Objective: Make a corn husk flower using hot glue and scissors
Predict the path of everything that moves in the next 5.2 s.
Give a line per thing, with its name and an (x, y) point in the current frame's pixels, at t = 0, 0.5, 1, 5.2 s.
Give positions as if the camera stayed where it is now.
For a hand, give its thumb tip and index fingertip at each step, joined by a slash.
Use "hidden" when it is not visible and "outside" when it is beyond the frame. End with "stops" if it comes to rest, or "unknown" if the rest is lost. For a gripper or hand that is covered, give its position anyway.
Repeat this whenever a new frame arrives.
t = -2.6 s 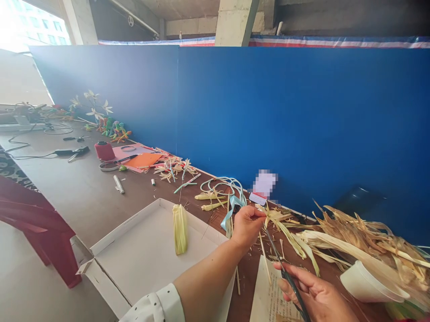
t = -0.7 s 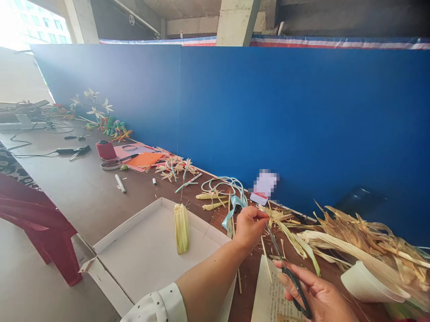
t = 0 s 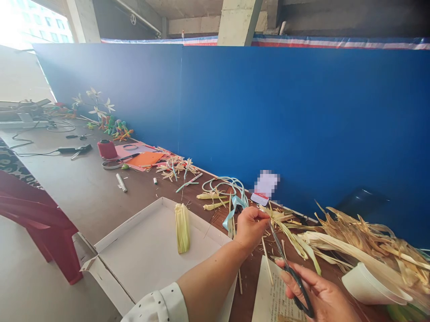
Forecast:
left hand: (267, 221)/(269, 219) (267, 220)/(268, 219) (269, 220)/(269, 219) (281, 227)/(271, 225)

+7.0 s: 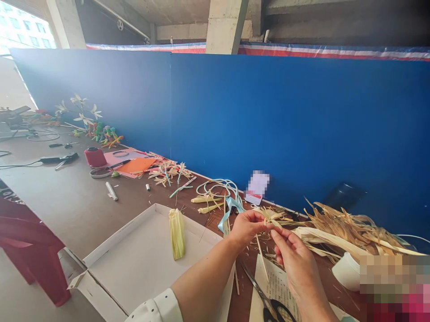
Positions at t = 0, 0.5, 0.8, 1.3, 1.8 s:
small corn husk flower: (268, 222) (265, 219) (255, 208) (224, 193) (230, 198)
left hand: (273, 226)/(266, 221) (270, 222)/(262, 221) (256, 207)/(250, 210) (226, 194)/(222, 196) (231, 200)/(227, 203)
right hand: (272, 230)/(272, 228) (273, 237)/(273, 235) (266, 243)/(266, 241) (256, 247)/(253, 245) (258, 248)/(255, 246)

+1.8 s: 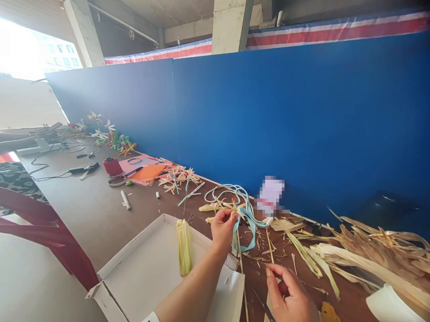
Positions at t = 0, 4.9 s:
small corn husk flower: (237, 211) (208, 206)
left hand: (238, 214)/(234, 216) (206, 205)/(203, 211)

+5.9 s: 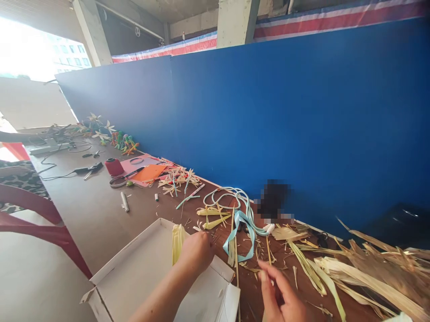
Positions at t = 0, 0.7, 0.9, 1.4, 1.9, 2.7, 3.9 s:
thin wire strand: hidden hidden hidden hidden (233, 277) (232, 277) (220, 273)
left hand: (209, 243)/(208, 248) (212, 240)/(211, 247) (213, 241)/(212, 247) (214, 248)/(213, 256) (228, 276)/(224, 288) (234, 284)/(229, 295) (214, 240)/(213, 247)

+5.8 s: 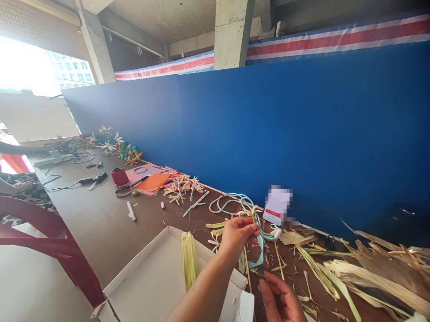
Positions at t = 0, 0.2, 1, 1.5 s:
thin wire strand: (257, 253) (270, 251) (265, 251) (264, 249)
left hand: (261, 223)/(256, 223) (272, 223)/(271, 226) (262, 225)/(265, 226) (258, 222)/(260, 224)

